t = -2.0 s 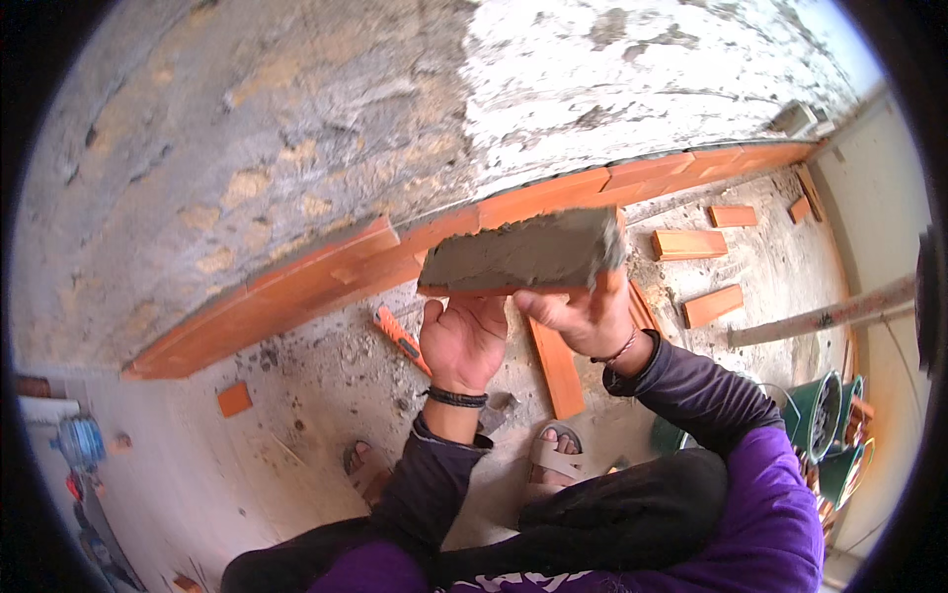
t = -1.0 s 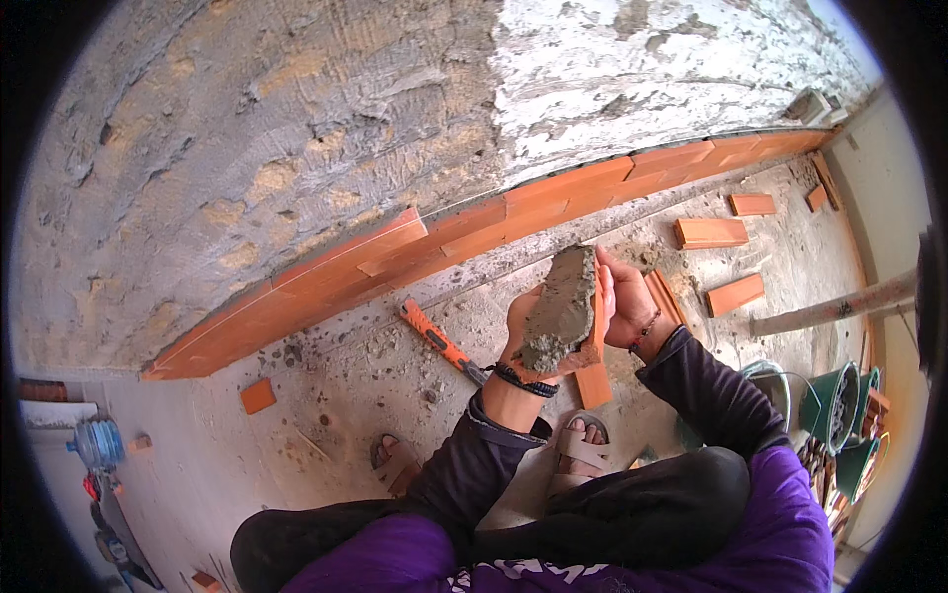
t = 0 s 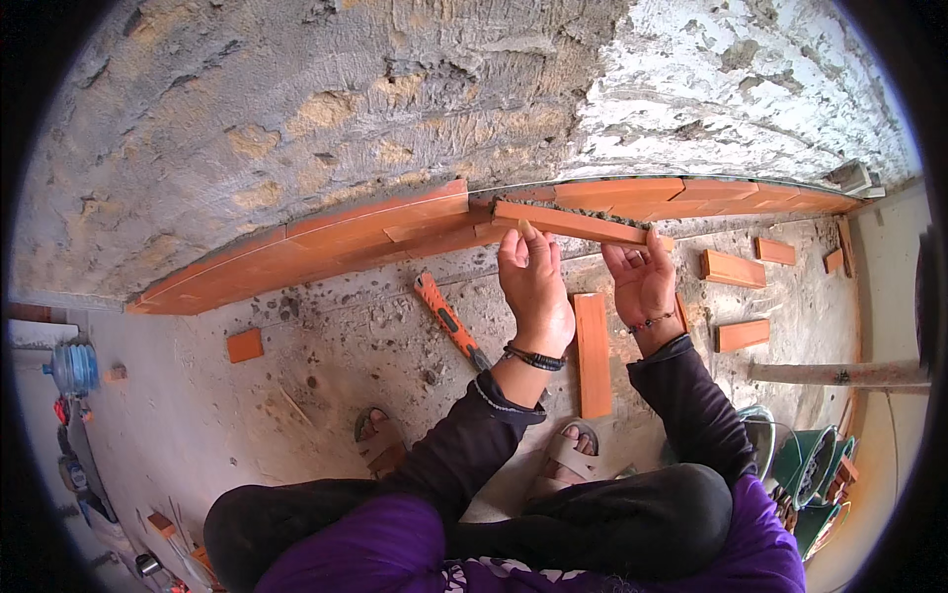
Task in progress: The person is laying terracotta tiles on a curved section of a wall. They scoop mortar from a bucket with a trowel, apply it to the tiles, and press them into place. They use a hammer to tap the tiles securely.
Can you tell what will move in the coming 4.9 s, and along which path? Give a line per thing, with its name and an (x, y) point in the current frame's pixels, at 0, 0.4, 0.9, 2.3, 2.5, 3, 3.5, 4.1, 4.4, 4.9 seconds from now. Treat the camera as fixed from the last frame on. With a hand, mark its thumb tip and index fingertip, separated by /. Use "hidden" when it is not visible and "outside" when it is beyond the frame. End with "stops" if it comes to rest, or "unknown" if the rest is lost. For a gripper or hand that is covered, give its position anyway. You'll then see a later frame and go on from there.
terracotta tile with mortar: (581, 225) (582, 220) (572, 214) (555, 197) (556, 195) (554, 186) (554, 182) (547, 177) stops
orange-handled claw hammer: (468, 345) (468, 345) (468, 345) (468, 345) (468, 345) (468, 345) (468, 345) (468, 345) (493, 376) (559, 344)
left hand: (521, 227)/(521, 223) (465, 218)/(465, 209) (428, 202)/(440, 193) (437, 196)/(423, 192) (465, 219)/(451, 213) (504, 184)/(517, 194) (493, 174)/(512, 192) (483, 168)/(489, 186) (481, 164)/(486, 190) (484, 169)/(477, 203)
right hand: (656, 229)/(632, 223) (664, 223)/(639, 215) (654, 214)/(630, 212) (636, 192)/(614, 195) (635, 184)/(613, 191) (622, 164)/(608, 182) (609, 170)/(623, 185) (547, 281)/(562, 256) (496, 416)/(496, 404) (540, 445)/(553, 424)

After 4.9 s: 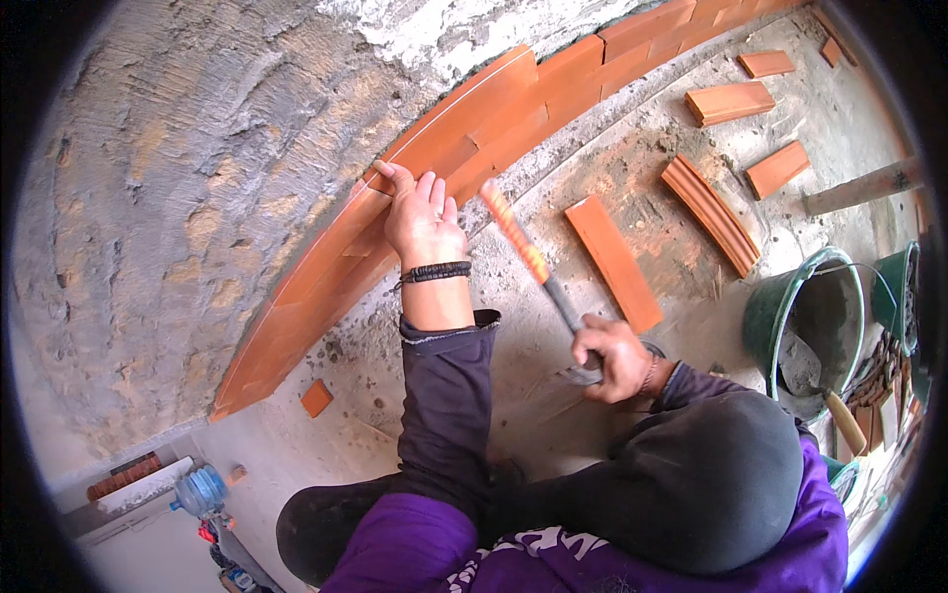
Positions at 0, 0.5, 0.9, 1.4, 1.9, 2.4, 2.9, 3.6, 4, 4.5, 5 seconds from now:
terracotta tile with mortar: (452, 116) (452, 112) (452, 112) (448, 118) (449, 114) (450, 113) (451, 115) (458, 128) (481, 152) (567, 207) (648, 192)
orange-handled claw hammer: (545, 277) (524, 254) (511, 259) (504, 274) (550, 287) (524, 318) (532, 300) stops
left hand: (380, 157)/(417, 181) (383, 158)/(417, 165) (378, 159)/(417, 157) (355, 222)/(405, 171) (349, 209)/(398, 187) (358, 185)/(414, 165) (363, 183)/(424, 162) (364, 184)/(424, 148) (381, 216)/(416, 148) (501, 207)/(527, 173) (582, 152)/(632, 132)
right hand: (589, 385)/(590, 359) (610, 391)/(610, 356) (607, 395)/(605, 358) (609, 397)/(605, 361) (599, 393)/(587, 370) (568, 377)/(558, 363) (526, 73)/(535, 50) (526, 87)/(541, 68) (558, 125)/(568, 99) (684, 275)/(701, 251) (822, 396)/(830, 394)

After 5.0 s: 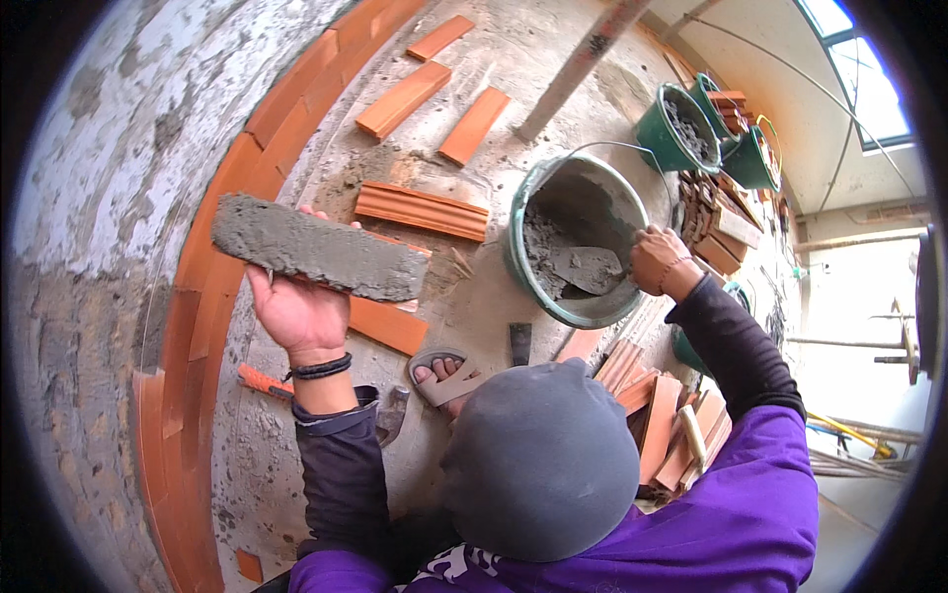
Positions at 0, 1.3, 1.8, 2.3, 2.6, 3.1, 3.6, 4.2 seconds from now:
terracotta tile with mortar: (320, 248) (362, 233) (364, 232) (377, 209) (371, 212) (359, 211) (336, 226) (346, 231)
wooden-handled trowel: (610, 273) (603, 251) (593, 290) (598, 231) (570, 232) (558, 253) (613, 248) (583, 291)
left hand: (254, 253)/(278, 211) (290, 231)/(323, 189) (298, 231)/(330, 191) (303, 219)/(343, 169) (301, 224)/(339, 172) (290, 213)/(332, 166) (260, 225)/(300, 179) (273, 232)/(310, 188)
right hand: (635, 273)/(643, 264) (630, 279)/(634, 283) (645, 308)/(650, 312) (618, 317)/(619, 290) (620, 314)/(621, 289) (635, 268)/(650, 266) (644, 267)/(652, 274) (632, 303)/(632, 299)

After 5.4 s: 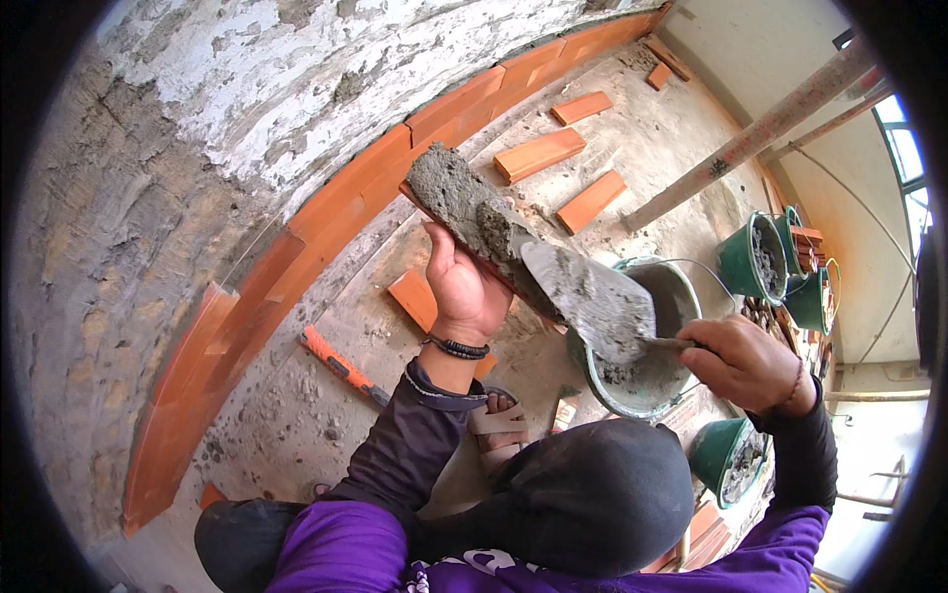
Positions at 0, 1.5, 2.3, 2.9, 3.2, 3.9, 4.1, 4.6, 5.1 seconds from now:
terracotta tile with mortar: (483, 231) (463, 254) (507, 260) (468, 247) (391, 249) (327, 255) (319, 256) (303, 238) (298, 230)
wooden-handled trowel: (615, 319) (625, 370) (596, 252) (686, 312) (653, 372) hidden hidden hidden hidden
left hand: (422, 219)/(477, 190) (399, 232)/(439, 205) (448, 241)/(487, 214) (393, 243)/(441, 206) (324, 284)/(342, 228) (280, 301)/(289, 249) (271, 300)/(281, 247) (257, 279)/(281, 245) (245, 270)/(275, 248)
right hand: (688, 355)/(685, 353) (653, 393)/(658, 397) (639, 354)/(641, 319) (729, 375)/(724, 359) (680, 382)/(683, 377) (415, 230)/(417, 211) (401, 219)/(406, 206) (381, 183)/(378, 189) (364, 166)/(367, 178)

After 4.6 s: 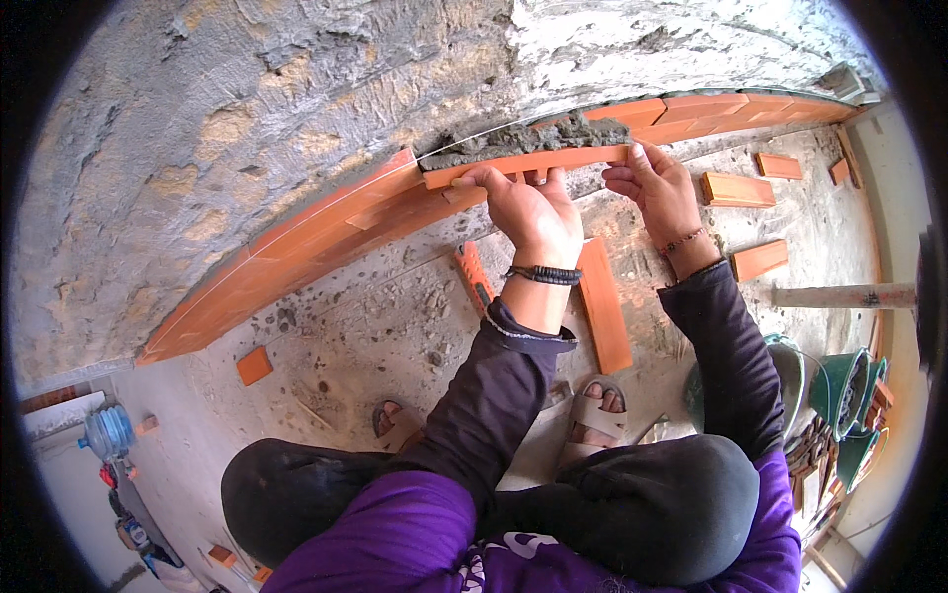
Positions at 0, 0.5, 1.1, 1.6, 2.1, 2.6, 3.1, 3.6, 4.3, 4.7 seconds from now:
terracotta tile with mortar: (526, 153) (522, 142) (520, 136) (517, 134) (518, 133) (512, 131) (508, 126) (512, 123) (502, 119) (516, 124)
orange-handled claw hammer: (483, 295) (483, 295) (483, 295) (483, 295) (483, 295) (483, 295) (500, 341) (633, 295) (586, 292) (575, 292)
left hand: (459, 169)/(493, 147) (452, 153)/(480, 147) (439, 145)/(475, 147) (453, 133)/(502, 143) (457, 134)/(483, 160) (470, 126)/(481, 152) (463, 123)/(480, 151) (460, 124)/(473, 147) (451, 129)/(474, 148) (411, 177)/(449, 145)
right hand: (633, 146)/(617, 147) (622, 119)/(610, 130) (611, 113)/(631, 81) (607, 106)/(629, 81) (607, 119)/(614, 106) (566, 193)/(576, 182) (530, 410)/(516, 384) (629, 416)/(637, 383) (618, 417)/(623, 384) (610, 417)/(614, 385)

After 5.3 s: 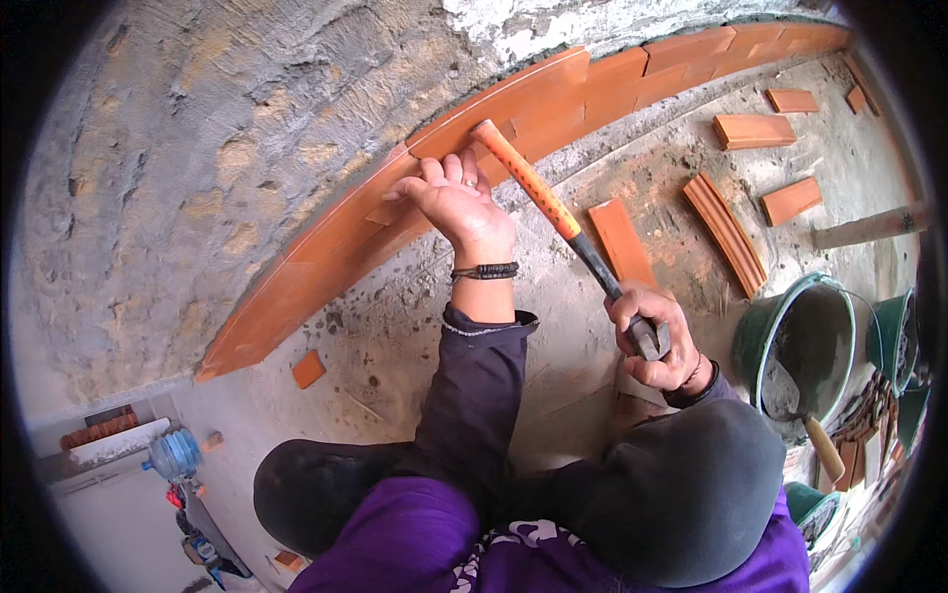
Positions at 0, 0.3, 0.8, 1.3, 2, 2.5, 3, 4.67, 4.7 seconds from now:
orange-handled claw hammer: (576, 237) (564, 242) (575, 248) (593, 232) (602, 231) (591, 227) (595, 237) (584, 227) (587, 230)
left hand: (385, 188)/(431, 142) (383, 189)/(424, 143) (381, 187)/(425, 134) (381, 178)/(428, 136) (360, 175)/(432, 135) (358, 165)/(408, 153) (353, 164)/(417, 142) (394, 174)/(442, 131) (394, 173)/(440, 128)

